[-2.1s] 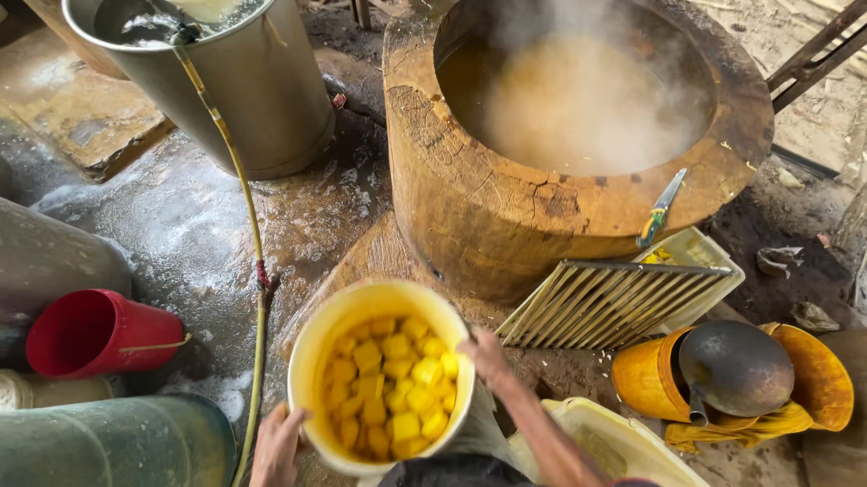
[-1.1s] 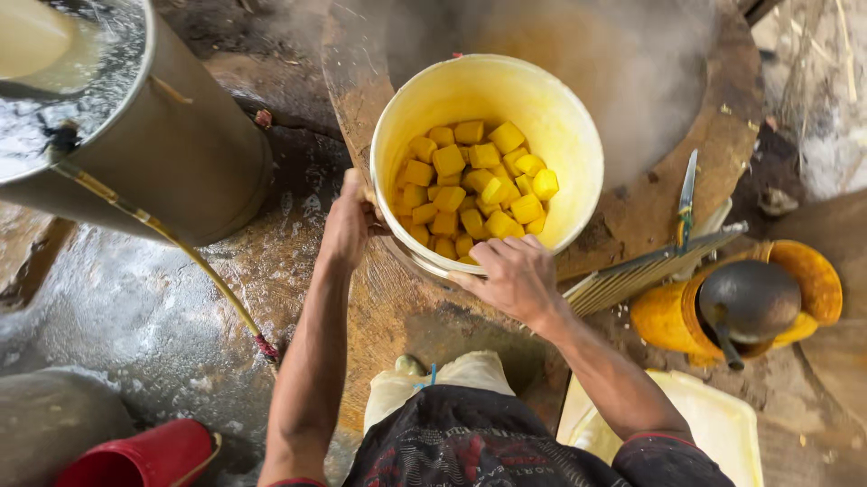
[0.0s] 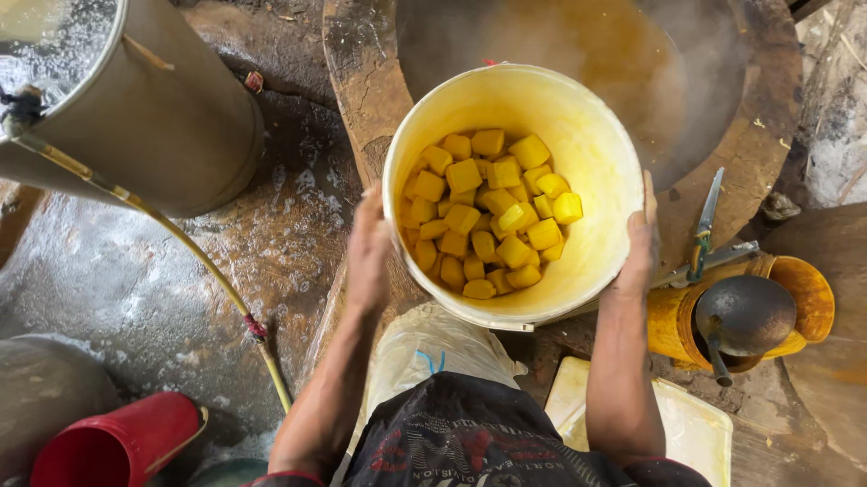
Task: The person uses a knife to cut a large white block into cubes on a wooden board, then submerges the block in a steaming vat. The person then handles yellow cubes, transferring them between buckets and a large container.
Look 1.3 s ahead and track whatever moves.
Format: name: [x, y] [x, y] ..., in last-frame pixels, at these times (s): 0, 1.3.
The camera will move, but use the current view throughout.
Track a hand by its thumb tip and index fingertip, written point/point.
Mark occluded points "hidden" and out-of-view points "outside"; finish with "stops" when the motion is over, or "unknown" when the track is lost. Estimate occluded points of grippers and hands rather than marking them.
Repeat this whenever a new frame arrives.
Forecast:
white plastic bucket of yellow cubes: [511, 198] [389, 82]
left hand: [383, 227]/[375, 192] [312, 194]/[297, 174]
right hand: [644, 217]/[641, 171] outside

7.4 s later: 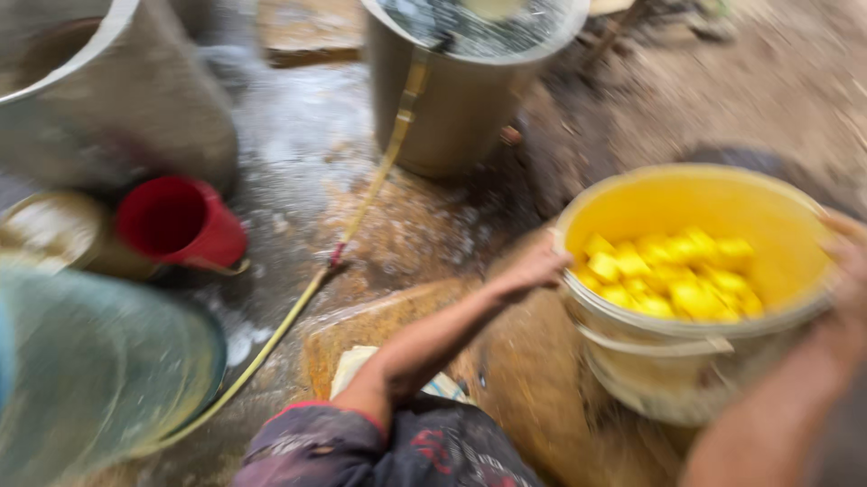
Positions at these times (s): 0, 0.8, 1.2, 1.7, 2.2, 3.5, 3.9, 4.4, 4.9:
white plastic bucket of yellow cubes: [691, 284] [743, 440] [731, 425] [519, 354] [364, 350] [665, 366] [691, 396] [717, 417] [702, 414]
left hand: [579, 254]/[588, 233] [669, 389]/[694, 330] [641, 349]/[623, 345] [414, 351]/[419, 347] [321, 390]/[321, 393] [594, 353]/[582, 338] [624, 390]/[613, 379] [613, 393]/[601, 397] [576, 350]/[570, 343]

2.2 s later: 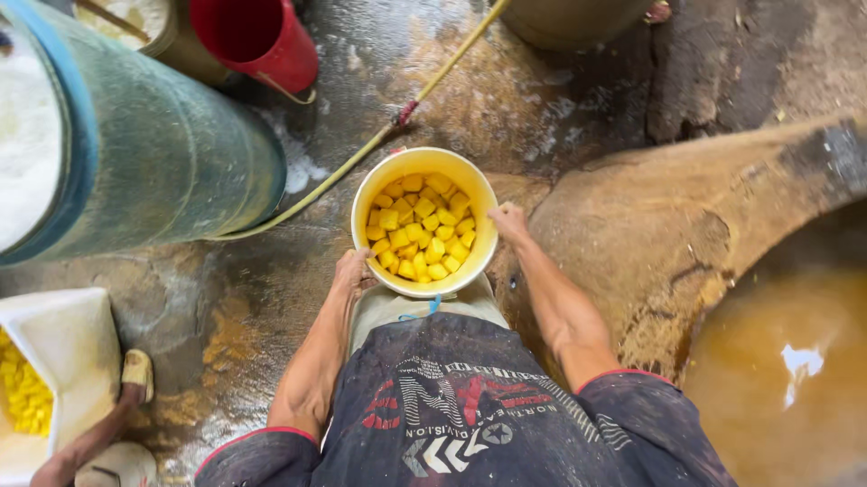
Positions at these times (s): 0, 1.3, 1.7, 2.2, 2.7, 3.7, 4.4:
white plastic bucket of yellow cubes: [424, 223] [762, 351] [780, 393] [819, 436] [795, 423] stops
left hand: [374, 248]/[372, 250] [702, 321]/[687, 297] [718, 371]/[705, 352] [704, 370]/[681, 364] [683, 312]/[675, 300] [812, 315]/outside [816, 316]/outside
right hand: [479, 199]/[485, 206] outside outside [650, 408]/[688, 427] [673, 391]/[666, 411] [707, 448]/[686, 445] [714, 480]/[716, 479]

